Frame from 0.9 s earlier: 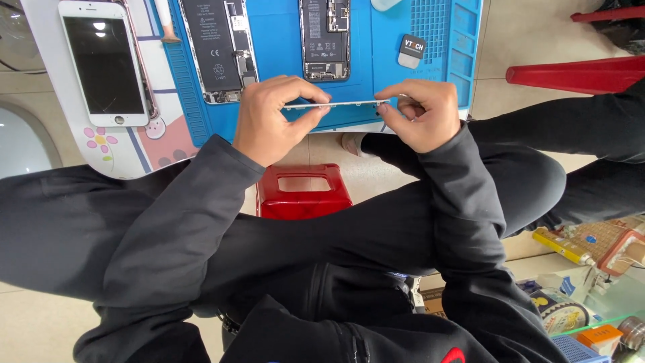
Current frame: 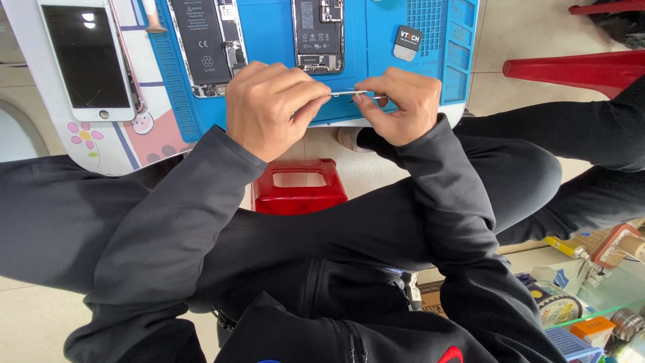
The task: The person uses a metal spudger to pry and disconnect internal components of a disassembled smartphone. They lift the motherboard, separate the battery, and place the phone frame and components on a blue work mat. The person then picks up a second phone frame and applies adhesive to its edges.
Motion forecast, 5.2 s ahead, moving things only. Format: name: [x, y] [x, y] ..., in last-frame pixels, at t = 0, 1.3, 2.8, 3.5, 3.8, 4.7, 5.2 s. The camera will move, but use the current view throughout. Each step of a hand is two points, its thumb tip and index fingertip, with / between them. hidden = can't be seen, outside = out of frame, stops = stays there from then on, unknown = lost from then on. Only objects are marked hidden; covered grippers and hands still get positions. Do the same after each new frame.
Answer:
white phone screen assembly with metal backplate: [328, 94] [249, 51] [322, 68] [311, 69] stops
opened black phone frame with battery: [319, 28] [319, 28] [421, 37] [361, 48] stops
small flat metal pry tool: [377, 97] [358, 68] [439, 38] hidden hidden hidden hidden
left hand: [326, 87]/[325, 93] [221, 51]/[202, 27] [300, 88]/[289, 40] [326, 99]/[293, 33] [316, 113]/[325, 107] [302, 107]/[314, 112] [296, 102]/[299, 97]
right hand: [358, 90]/[357, 89] [335, 51]/[327, 60] [399, 63]/[446, 34] outside outside outside unknown

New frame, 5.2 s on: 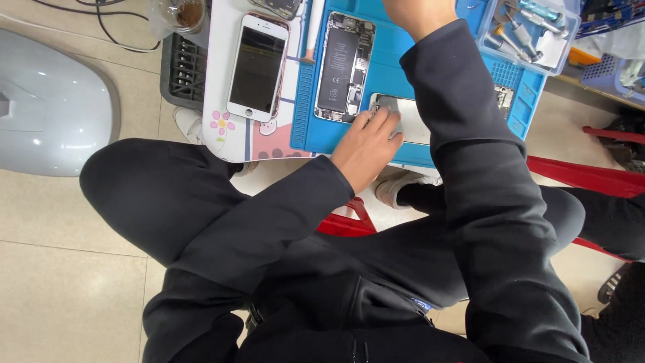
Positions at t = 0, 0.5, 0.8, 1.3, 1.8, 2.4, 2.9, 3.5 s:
white phone screen assembly with metal backplate: [407, 120] [407, 120] [408, 125] [427, 128] [408, 121] [413, 117] [410, 136] [423, 138]
opened black phone frame with battery: [502, 103] [502, 103] [502, 103] [502, 103] [502, 103] [502, 103] [512, 123] [542, 120]
metal tweezers: hidden hidden [525, 72] [475, 94] [460, 95] [567, 112] hidden hidden
left hand: [388, 141]/[396, 138] [392, 151]/[404, 122] [401, 152]/[415, 115] [422, 150]/[433, 125] [428, 144]/[438, 118] [418, 137]/[429, 107] [415, 161]/[437, 134] [443, 137]/[446, 112]

